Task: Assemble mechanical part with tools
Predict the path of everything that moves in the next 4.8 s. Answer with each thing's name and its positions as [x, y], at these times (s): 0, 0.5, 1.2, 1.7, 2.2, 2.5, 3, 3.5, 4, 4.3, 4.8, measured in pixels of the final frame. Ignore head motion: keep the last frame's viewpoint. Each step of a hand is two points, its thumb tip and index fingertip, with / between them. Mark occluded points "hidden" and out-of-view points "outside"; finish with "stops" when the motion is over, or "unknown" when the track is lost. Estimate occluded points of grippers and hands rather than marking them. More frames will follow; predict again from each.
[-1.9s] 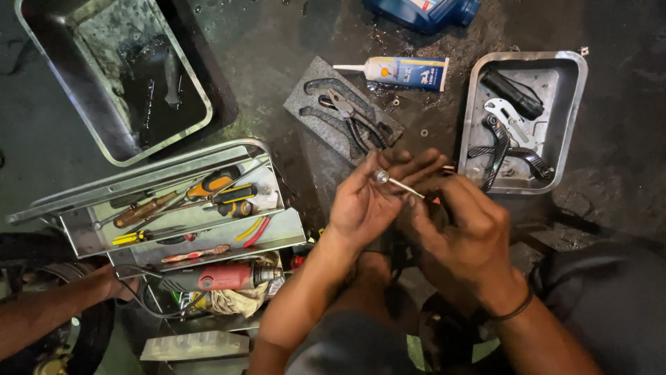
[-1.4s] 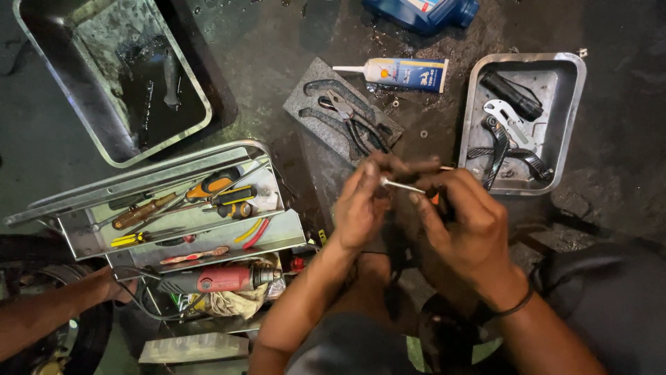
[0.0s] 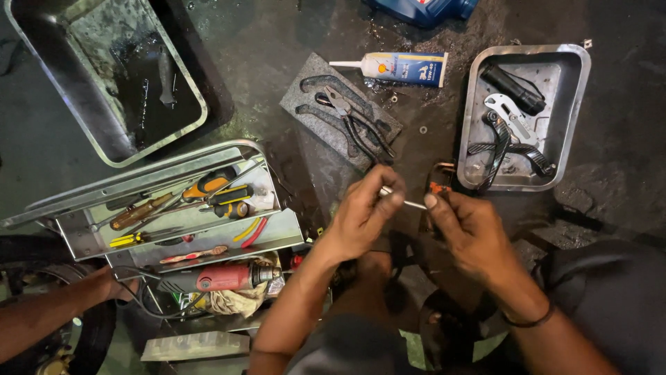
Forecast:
silver bolt with cylindrical sleeve: [401, 199] [413, 202] [410, 212] [404, 211] [413, 209] [385, 193] [329, 159] [360, 142] [381, 133] stops
black-handled pliers: [351, 116] [351, 116] [351, 116] [351, 116] [351, 116] [351, 116] [340, 110] [412, 172] [406, 178] [383, 165] [386, 167]
left hand: [401, 196]/[403, 192] [407, 213]/[410, 203] [403, 221]/[410, 204] [402, 237]/[406, 193] [407, 217]/[411, 199] [387, 201]/[383, 191] [342, 163]/[334, 154] [371, 146]/[364, 139] [380, 141]/[379, 130] stops
right hand: [431, 199]/[431, 226] [435, 199]/[439, 231] [433, 205]/[440, 237] [431, 210]/[440, 241] [433, 212]/[437, 229] [500, 133]/[502, 133] [370, 147]/[370, 109] [406, 199]/[436, 175] [404, 208]/[426, 182] [390, 194]/[410, 166] [392, 187]/[410, 161]

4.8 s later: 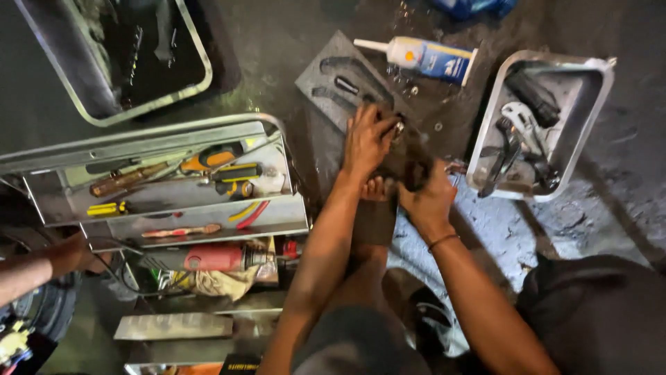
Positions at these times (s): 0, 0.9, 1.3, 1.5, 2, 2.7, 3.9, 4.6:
silver bolt with cylindrical sleeve: [399, 127] [396, 128] [394, 129] [393, 130] [391, 131] [397, 125] [394, 128] [404, 159]
black-handled pliers: [413, 167] [411, 161] [405, 162] [407, 165] [406, 169] [423, 162] [419, 161] [476, 148]
left hand: [394, 131]/[397, 122] [390, 135]/[390, 123] [394, 135]/[394, 124] [391, 136]/[394, 120] [389, 138]/[391, 121] [394, 130]/[392, 120] [391, 136]/[392, 121] [408, 168]/[403, 151]
right hand: [400, 184]/[424, 160] [399, 180]/[430, 157] [400, 180]/[427, 162] [397, 179]/[420, 163] [393, 183]/[412, 167] [411, 178]/[448, 153] [404, 176]/[433, 152] [409, 171]/[441, 133]

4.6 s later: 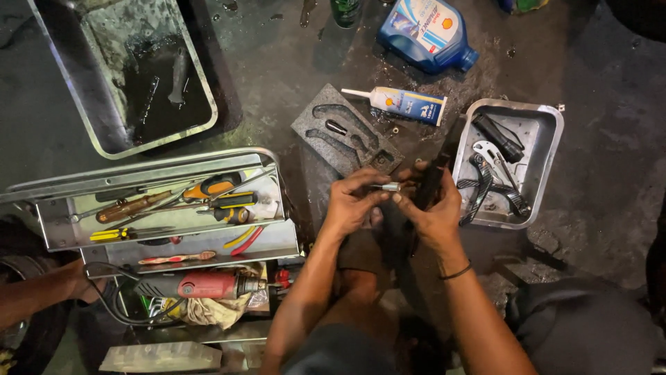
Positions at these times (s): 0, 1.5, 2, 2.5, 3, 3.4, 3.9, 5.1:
silver bolt with cylindrical sleeve: [387, 187] [387, 192] [386, 185] [383, 163] [364, 152] [387, 163] [385, 167] hidden
black-handled pliers: [435, 172] [448, 172] [440, 173] [403, 191] [412, 185] [405, 189] [397, 195] [398, 191]
left hand: [391, 196]/[386, 180] [389, 204]/[387, 184] [396, 193]/[388, 178] [382, 171]/[383, 162] [371, 155]/[368, 148] [383, 162]/[389, 159] [381, 171]/[384, 165] [382, 173]/[383, 160]
right hand: [392, 198]/[419, 165] [396, 206]/[423, 168] [394, 195]/[418, 171] [391, 212]/[410, 194] [398, 206]/[418, 191] [392, 209]/[412, 194] stops

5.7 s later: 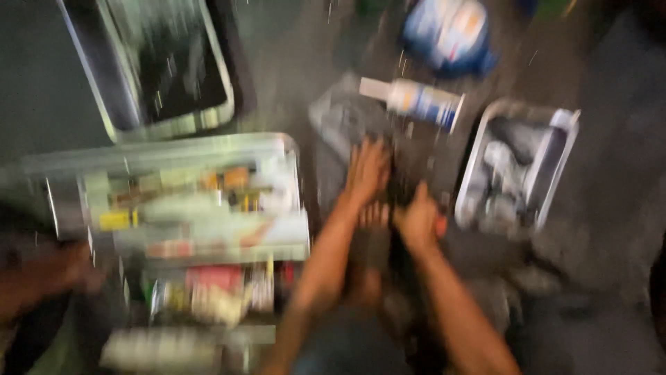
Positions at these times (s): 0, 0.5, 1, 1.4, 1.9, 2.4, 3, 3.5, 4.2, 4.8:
silver bolt with cylindrical sleeve: hidden [395, 155] [392, 158] [390, 161] [400, 174] [409, 188] [408, 194] [407, 190] [390, 148] [401, 145]
black-handled pliers: [402, 185] [405, 178] [402, 186] [411, 188] [442, 162] [460, 174] [466, 172] [457, 175] [441, 179] [419, 174]
left hand: [387, 168]/[389, 151] [385, 164]/[389, 148] [387, 167]/[390, 152] [387, 163]/[391, 149] [398, 179]/[399, 166] [394, 186]/[395, 179] [398, 188]/[403, 183] [406, 199]/[404, 177] [393, 152]/[392, 142] [404, 151]/[400, 137]
right hand: [394, 205]/[419, 186] [398, 195]/[418, 177] [395, 202]/[413, 190] [399, 202]/[420, 186] [402, 182]/[427, 156] [404, 195]/[432, 167] [406, 202]/[428, 171] [407, 197]/[432, 168] [412, 193]/[440, 177] [410, 194]/[433, 176]

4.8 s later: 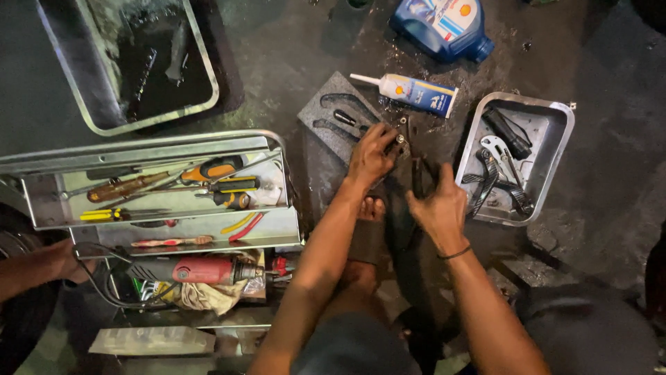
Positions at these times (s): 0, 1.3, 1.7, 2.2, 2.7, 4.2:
silver bolt with cylindrical sleeve: [400, 139] [419, 132] [419, 133] [424, 134] [423, 133] [422, 192]
black-handled pliers: [419, 169] [430, 177] [425, 158] [444, 157] [435, 157] [491, 171]
left hand: [403, 145]/[398, 131] [420, 144]/[418, 130] [415, 138]/[417, 129] [419, 141]/[419, 133] [421, 134]/[419, 123] [409, 189]/[407, 194]
right hand: [410, 190]/[433, 171] [418, 188]/[442, 177] [413, 176]/[437, 162] [421, 177]/[452, 159] [420, 178]/[446, 167] [425, 200]/[457, 171]

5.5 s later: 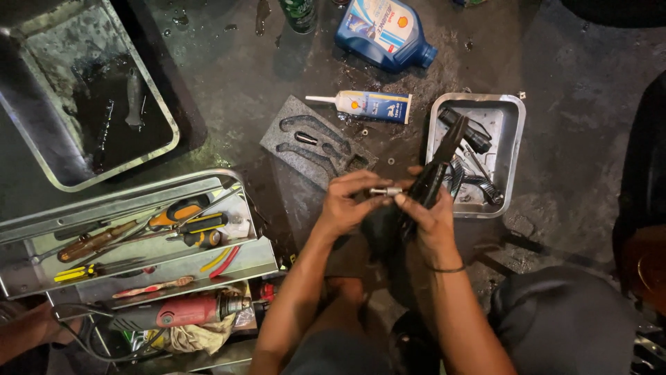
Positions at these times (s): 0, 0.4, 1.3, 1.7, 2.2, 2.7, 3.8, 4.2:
silver bolt with cylindrical sleeve: [387, 191] [385, 145] [388, 142] [387, 144] [386, 175] [384, 179] [383, 145] [381, 145]
black-handled pliers: [437, 167] [407, 180] [395, 172] [401, 173] [428, 159] [428, 159] [395, 177] [388, 169]
left hand: [392, 199]/[391, 185] [384, 151]/[381, 141] [388, 150]/[384, 133] [390, 149]/[383, 134] [390, 188]/[385, 165] [367, 180]/[372, 173] [381, 155]/[377, 147] [378, 157]/[380, 142]
right hand: [397, 196]/[413, 170] [389, 198]/[411, 184] [385, 188]/[407, 169] [386, 184]/[409, 169] [388, 183]/[410, 159] [384, 185]/[407, 160] [381, 193]/[405, 174] [383, 190]/[401, 175]

